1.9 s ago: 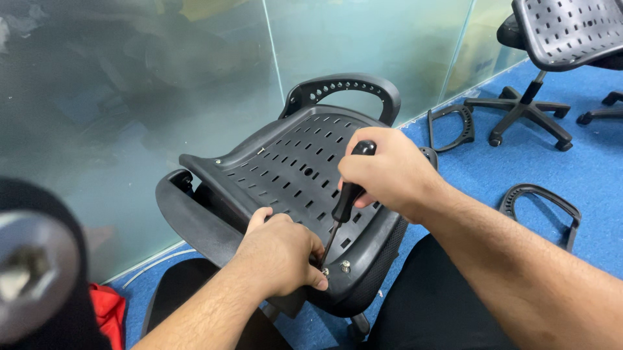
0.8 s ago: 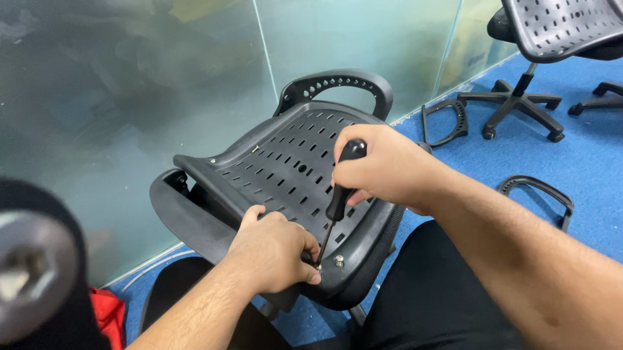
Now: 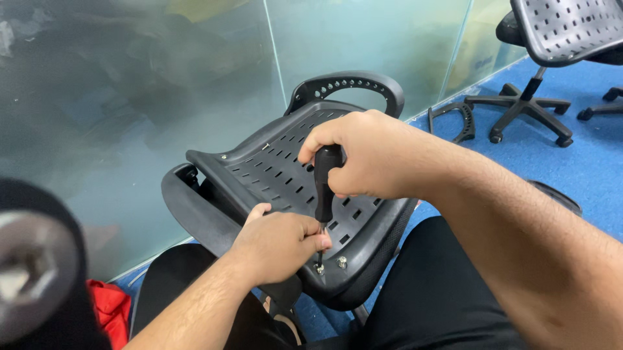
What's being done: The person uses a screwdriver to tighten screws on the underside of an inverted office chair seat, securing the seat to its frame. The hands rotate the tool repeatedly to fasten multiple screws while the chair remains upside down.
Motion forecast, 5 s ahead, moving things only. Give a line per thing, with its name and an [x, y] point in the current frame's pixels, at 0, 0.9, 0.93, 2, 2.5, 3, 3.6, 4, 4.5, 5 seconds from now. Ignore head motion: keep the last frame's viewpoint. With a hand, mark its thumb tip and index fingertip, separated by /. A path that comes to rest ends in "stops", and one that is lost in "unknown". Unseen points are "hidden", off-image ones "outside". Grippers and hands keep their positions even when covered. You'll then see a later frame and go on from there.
black-handled screwdriver: [324, 204] [319, 206] [319, 206] [317, 206] [314, 206] [303, 205] [305, 201] [312, 202] [310, 206] [306, 199]
small silver screw: [320, 268] [311, 265] [311, 264] [305, 259] [292, 261] [292, 261] [302, 261] [312, 259] stops
left hand: [328, 240]/[319, 251] [332, 215]/[320, 203] [332, 218]/[321, 205] [328, 225]/[318, 211] [319, 213]/[317, 201] [299, 200]/[308, 200] [312, 209]/[315, 199] [320, 215]/[309, 210] [322, 223]/[314, 203] [310, 207]/[317, 196]
right hand: [344, 180]/[308, 163] [308, 190]/[325, 166] [308, 188]/[326, 167] [317, 197]/[329, 175] [307, 188]/[315, 173] [309, 184]/[297, 169] [310, 195]/[299, 175] [303, 181]/[316, 162] [293, 191]/[318, 171] [305, 178]/[303, 159]

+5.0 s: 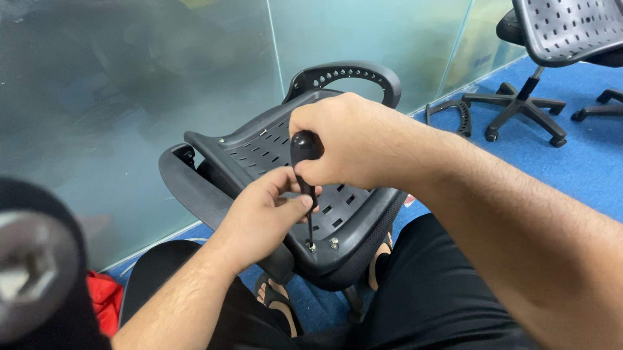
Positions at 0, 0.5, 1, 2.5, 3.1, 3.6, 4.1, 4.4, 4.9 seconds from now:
left hand: [312, 196]/[319, 186] [316, 193]/[320, 189] [323, 202]/[320, 197] [326, 207]/[322, 177] [326, 212]/[318, 186] [317, 202]/[311, 188] [316, 203]/[317, 188] [319, 198]/[320, 189] [320, 198]/[315, 188]
right hand: [308, 165]/[306, 148] [309, 164]/[286, 140] [287, 153]/[298, 136] [307, 170]/[326, 154] [307, 180]/[329, 161] [299, 170]/[309, 145] [303, 167]/[295, 145] [288, 165]/[297, 135] [291, 163]/[295, 126]

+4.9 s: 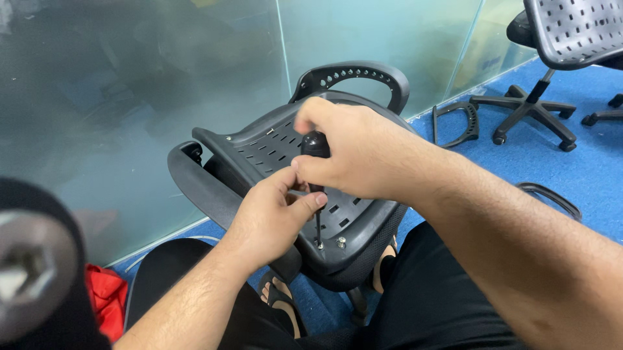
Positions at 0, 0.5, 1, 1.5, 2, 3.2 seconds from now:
left hand: [323, 200]/[318, 190] [325, 205]/[315, 197] [325, 204]/[320, 191] [323, 206]/[313, 198] [323, 202]/[318, 198] [321, 198]/[331, 195]
right hand: [296, 165]/[299, 128] [305, 169]/[327, 151] [304, 169]/[334, 153] [323, 169]/[298, 149] [312, 172]/[331, 150] [317, 179]/[319, 162]

